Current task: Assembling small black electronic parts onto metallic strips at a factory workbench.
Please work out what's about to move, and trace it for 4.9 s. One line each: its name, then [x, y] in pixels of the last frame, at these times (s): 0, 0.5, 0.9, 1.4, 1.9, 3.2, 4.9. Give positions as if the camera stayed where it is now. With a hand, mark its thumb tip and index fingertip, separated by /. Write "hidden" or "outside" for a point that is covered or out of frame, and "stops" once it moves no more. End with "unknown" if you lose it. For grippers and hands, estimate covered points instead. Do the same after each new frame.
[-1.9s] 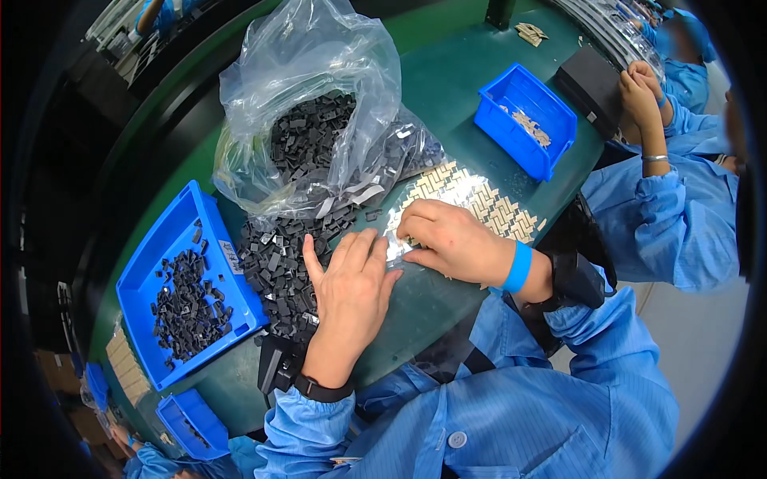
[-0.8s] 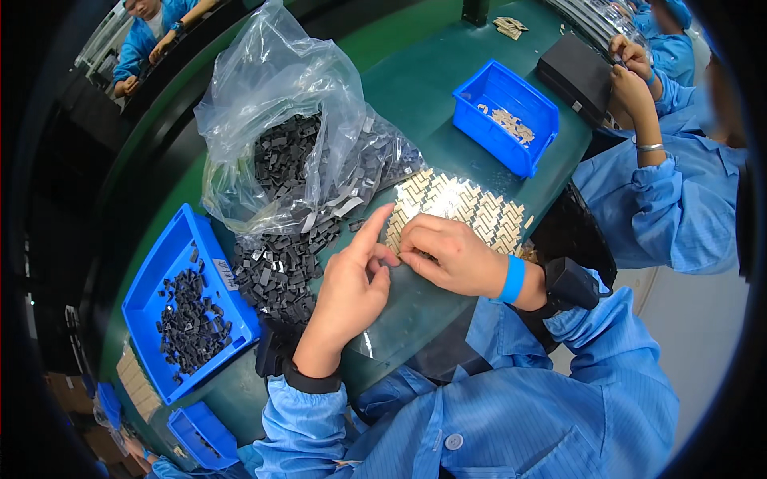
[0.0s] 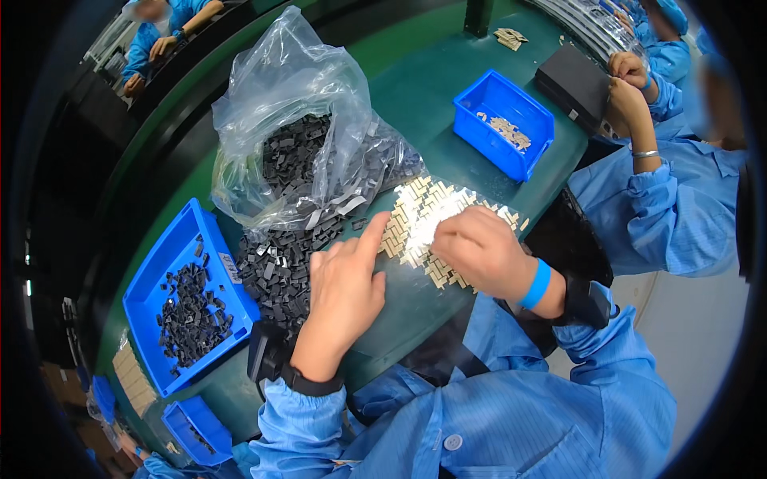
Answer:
small black adhesive strip with beige backing: hidden [408, 359] [402, 356] [404, 359] [407, 356] [416, 343] [414, 369]
left hand: [383, 281]/[385, 222] [405, 379]/[409, 361] [410, 374]/[414, 359] [404, 371]/[403, 364] [407, 369]/[408, 363] [416, 357]/[423, 350] [396, 380]/[403, 380]
right hand: [446, 259]/[442, 251] [437, 374]/[439, 367] [428, 370]/[421, 357] [421, 365]/[419, 357] [422, 362]/[425, 356] [472, 335]/[468, 321] [495, 311]/[490, 306]

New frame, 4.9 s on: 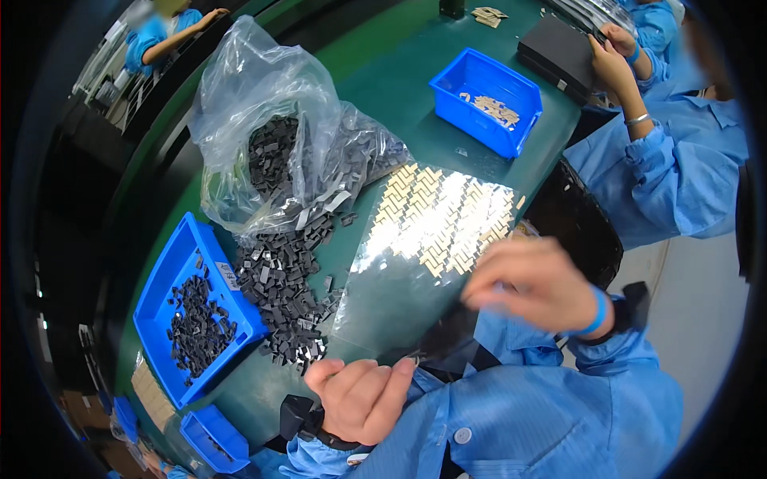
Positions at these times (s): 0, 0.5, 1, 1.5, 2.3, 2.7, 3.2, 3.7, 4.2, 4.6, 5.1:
small black adhesive strip with beige backing: [416, 358] [408, 348] [394, 277] [379, 326] [378, 318] [378, 319] [379, 321] [381, 326] [387, 341] [389, 344] [376, 323]
small black plastic part: hidden hidden hidden [376, 342] [372, 331] [373, 335] [373, 334] [375, 336] [384, 344] [389, 346] [375, 325]
left hand: [400, 371]/[405, 370] [397, 363]/[393, 352] [332, 288]/[326, 281] [356, 342]/[359, 317] [380, 348]/[367, 317] [385, 350]/[371, 320] [381, 349]/[371, 323] [378, 349]/[369, 323] [389, 357]/[379, 321] [393, 354]/[386, 315] [361, 339]/[367, 313]
right hand: [494, 291]/[489, 286] [417, 342]/[421, 338] [411, 284]/[413, 282] [393, 354]/[387, 323] [394, 337]/[391, 328] [393, 335]/[396, 330] [393, 343]/[397, 333] [393, 340]/[397, 328] [404, 350]/[394, 342] [394, 351]/[395, 351] [383, 337]/[387, 327]

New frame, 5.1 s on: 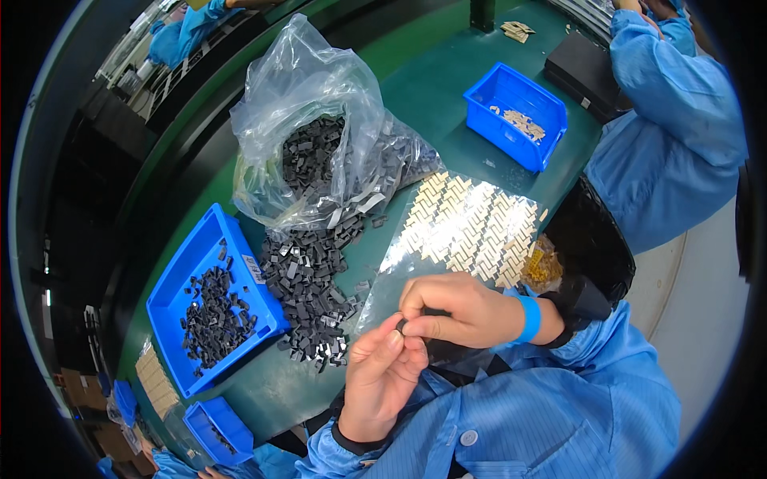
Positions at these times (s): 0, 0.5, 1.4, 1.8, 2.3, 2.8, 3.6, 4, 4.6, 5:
clear sheet of beige adhesive strips: [446, 257] [446, 257] [458, 263] [448, 265] [457, 270] stops
small black adhesive strip with beige backing: hidden hidden [398, 244] [403, 271] [412, 318] [418, 333] [424, 332] [409, 331] [459, 316] [440, 319]
left hand: [385, 339]/[393, 315] [196, 352]/[180, 338] [400, 268]/[388, 245] [404, 289]/[388, 258] [415, 341]/[421, 323] [424, 341]/[432, 331] [418, 345]/[419, 338] [402, 348]/[414, 339] [453, 334]/[458, 318] [432, 341]/[425, 326]
right hand: [409, 339]/[412, 330] [442, 250]/[447, 238] [412, 250]/[410, 240] [434, 258]/[431, 246] [445, 332]/[430, 331] [430, 342]/[424, 329] [436, 329]/[436, 326] [566, 236]/[565, 231] [465, 332]/[468, 321] [447, 335]/[447, 324]

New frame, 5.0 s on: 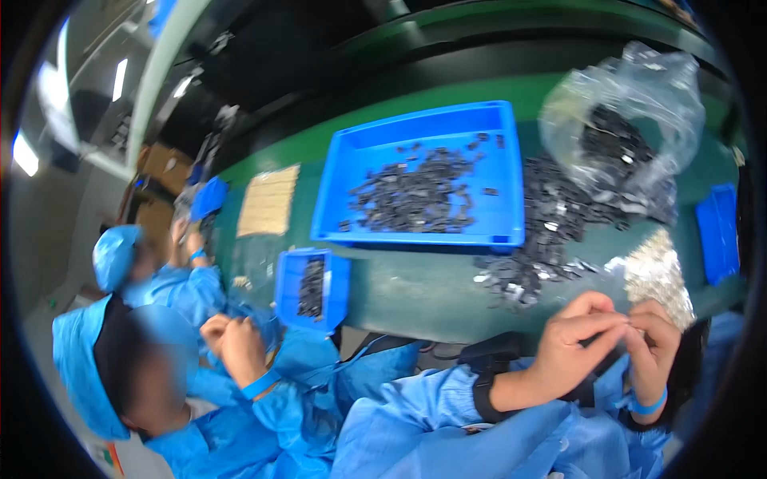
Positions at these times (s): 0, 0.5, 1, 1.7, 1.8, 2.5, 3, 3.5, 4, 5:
small black adhesive strip with beige backing: [628, 321] [609, 331] [585, 331] [597, 359] [596, 359] [653, 298] [667, 300] hidden hidden hidden
left hand: [613, 334]/[620, 319] [595, 340]/[604, 332] [583, 339]/[580, 328] [570, 366]/[587, 367] [569, 367]/[587, 366] [568, 272]/[569, 267] [622, 287]/[628, 267] [588, 330]/[606, 307] [628, 319]/[642, 305] [650, 264]/[654, 268]
right hand: [621, 337]/[624, 329] [610, 347]/[613, 342] [685, 361]/[688, 361] [612, 362]/[609, 357] [607, 362]/[607, 358] [660, 305]/[662, 312] [668, 311]/[669, 315] unknown

